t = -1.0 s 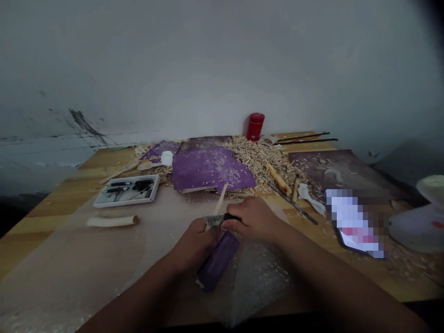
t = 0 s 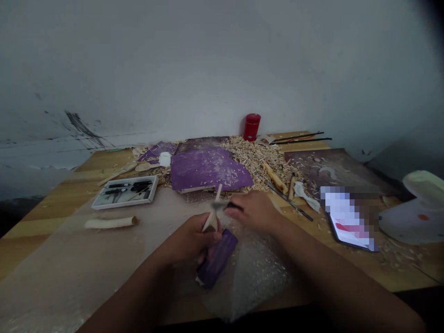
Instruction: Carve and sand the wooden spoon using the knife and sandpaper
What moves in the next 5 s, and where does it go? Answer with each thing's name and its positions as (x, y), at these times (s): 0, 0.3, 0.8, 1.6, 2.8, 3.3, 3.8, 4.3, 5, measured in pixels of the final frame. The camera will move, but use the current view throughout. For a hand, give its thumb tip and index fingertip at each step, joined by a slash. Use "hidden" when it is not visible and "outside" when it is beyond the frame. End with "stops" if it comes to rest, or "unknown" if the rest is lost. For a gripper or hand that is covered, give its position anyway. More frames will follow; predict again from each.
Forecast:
black-handled carving knife: (227, 204) (238, 190) (221, 213) (221, 212) (248, 179) (219, 217) (249, 176) (233, 193) (228, 200)
left hand: (222, 237)/(218, 239) (222, 230)/(221, 220) (224, 241)/(217, 239) (218, 241)/(219, 232) (216, 235)/(221, 226) (218, 230)/(220, 231) (218, 236)/(223, 225) (218, 237)/(225, 225) (211, 226)/(213, 226)
right hand: (229, 209)/(239, 207) (238, 196)/(246, 200) (219, 222)/(230, 218) (219, 220)/(229, 218) (243, 186)/(251, 193) (218, 224)/(228, 222) (246, 181)/(256, 187) (233, 196)/(242, 200) (228, 206)/(238, 206)

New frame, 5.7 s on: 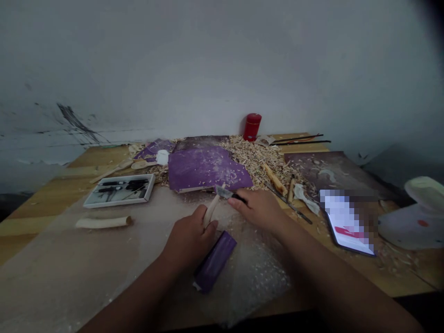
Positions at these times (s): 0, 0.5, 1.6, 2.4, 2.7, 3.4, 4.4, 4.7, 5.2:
black-handled carving knife: (232, 195) (238, 190) (218, 221) (216, 222) (221, 223) (222, 218) (218, 220) (217, 221) (222, 216)
left hand: (215, 223)/(210, 223) (211, 220)/(204, 221) (219, 234)/(221, 229) (218, 241)/(220, 238) (219, 245)/(224, 237) (218, 244)/(222, 233) (218, 231)/(216, 232) (217, 233)/(221, 229) (219, 237)/(217, 233)
right hand: (231, 200)/(240, 204) (241, 190)/(250, 194) (217, 230)/(228, 226) (216, 231)/(224, 229) (220, 232)/(230, 224) (222, 225)/(233, 219) (217, 228)/(225, 226) (216, 229)/(226, 225) (219, 225)/(232, 218)

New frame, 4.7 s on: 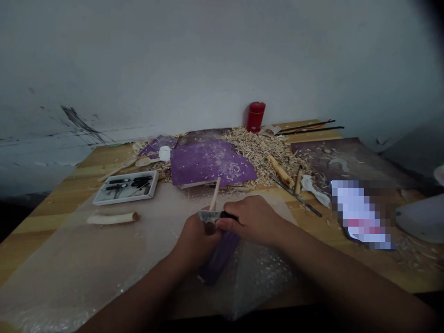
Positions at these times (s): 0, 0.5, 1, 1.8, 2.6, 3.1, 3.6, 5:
black-handled carving knife: (219, 216) (224, 211) (229, 200) (226, 206) (221, 213) (241, 185) (220, 212) (241, 183)
left hand: (219, 227)/(223, 224) (222, 231)/(219, 228) (223, 228)/(214, 228) (221, 254)/(211, 245) (218, 241)/(219, 230) (216, 236)/(209, 227) (218, 239)/(219, 229) (213, 237)/(210, 229)
right hand: (218, 224)/(229, 220) (221, 220)/(235, 212) (227, 207)/(237, 210) (229, 208)/(241, 206) (219, 222)/(229, 219) (238, 193)/(247, 201) (219, 220)/(231, 219) (238, 192)/(249, 195)

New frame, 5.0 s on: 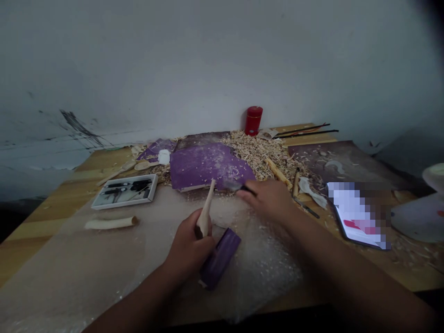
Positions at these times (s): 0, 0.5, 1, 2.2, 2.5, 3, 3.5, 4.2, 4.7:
black-handled carving knife: (241, 187) (217, 218) (250, 178) (218, 220) (236, 191) (217, 220) (233, 194) (231, 197) (217, 218)
left hand: (213, 241)/(210, 232) (216, 236)/(221, 227) (215, 241)/(210, 231) (214, 244)/(218, 230) (208, 244)/(207, 240) (213, 238)/(223, 236) (210, 234)/(214, 235) (210, 246)/(208, 235) (214, 243)/(212, 233)
right hand: (238, 196)/(249, 198) (215, 226)/(226, 224) (243, 185)/(251, 192) (216, 229)/(225, 228) (235, 198)/(244, 201) (215, 230)/(222, 230) (233, 200)/(240, 205) (230, 204)/(242, 200) (215, 226)/(226, 226)

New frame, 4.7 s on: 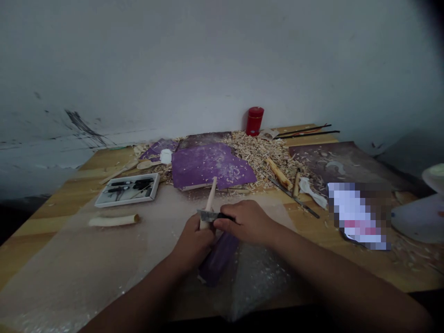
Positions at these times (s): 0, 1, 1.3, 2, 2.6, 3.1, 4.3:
black-handled carving knife: (217, 216) (229, 197) (247, 178) (230, 195) (222, 207) (222, 210) (233, 191)
left hand: (215, 240)/(213, 230) (214, 251)/(211, 238) (217, 237)/(210, 230) (216, 209)/(214, 222) (217, 224)/(215, 218) (212, 233)/(211, 227) (217, 226)/(213, 223)
right hand: (215, 223)/(226, 223) (231, 200)/(241, 202) (244, 183)/(249, 192) (228, 203)/(234, 202) (221, 216)/(226, 211) (223, 214)/(233, 210) (233, 198)/(240, 200)

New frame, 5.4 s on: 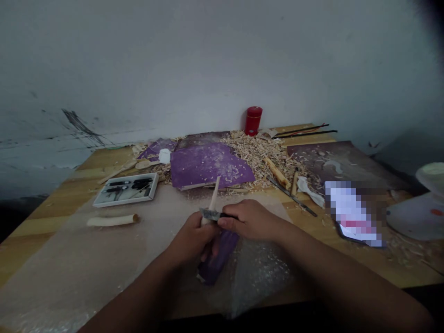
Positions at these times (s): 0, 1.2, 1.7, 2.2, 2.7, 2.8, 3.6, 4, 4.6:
black-handled carving knife: (219, 215) (220, 214) (218, 215) (243, 181) (235, 189) (252, 175) (227, 197) (234, 189) (221, 214)
left hand: (220, 228)/(218, 241) (222, 236)/(220, 230) (220, 233)/(221, 224) (216, 236)/(211, 228) (214, 242)/(207, 229) (214, 238)/(206, 226) (210, 237)/(211, 226) (208, 246)/(209, 232) (217, 239)/(222, 222)
right hand: (220, 223)/(228, 225) (224, 214)/(235, 210) (218, 223)/(227, 220) (238, 189)/(247, 193) (234, 195)/(245, 196) (244, 182)/(250, 188) (228, 204)/(235, 207) (233, 196)/(243, 198) (223, 218)/(232, 212)

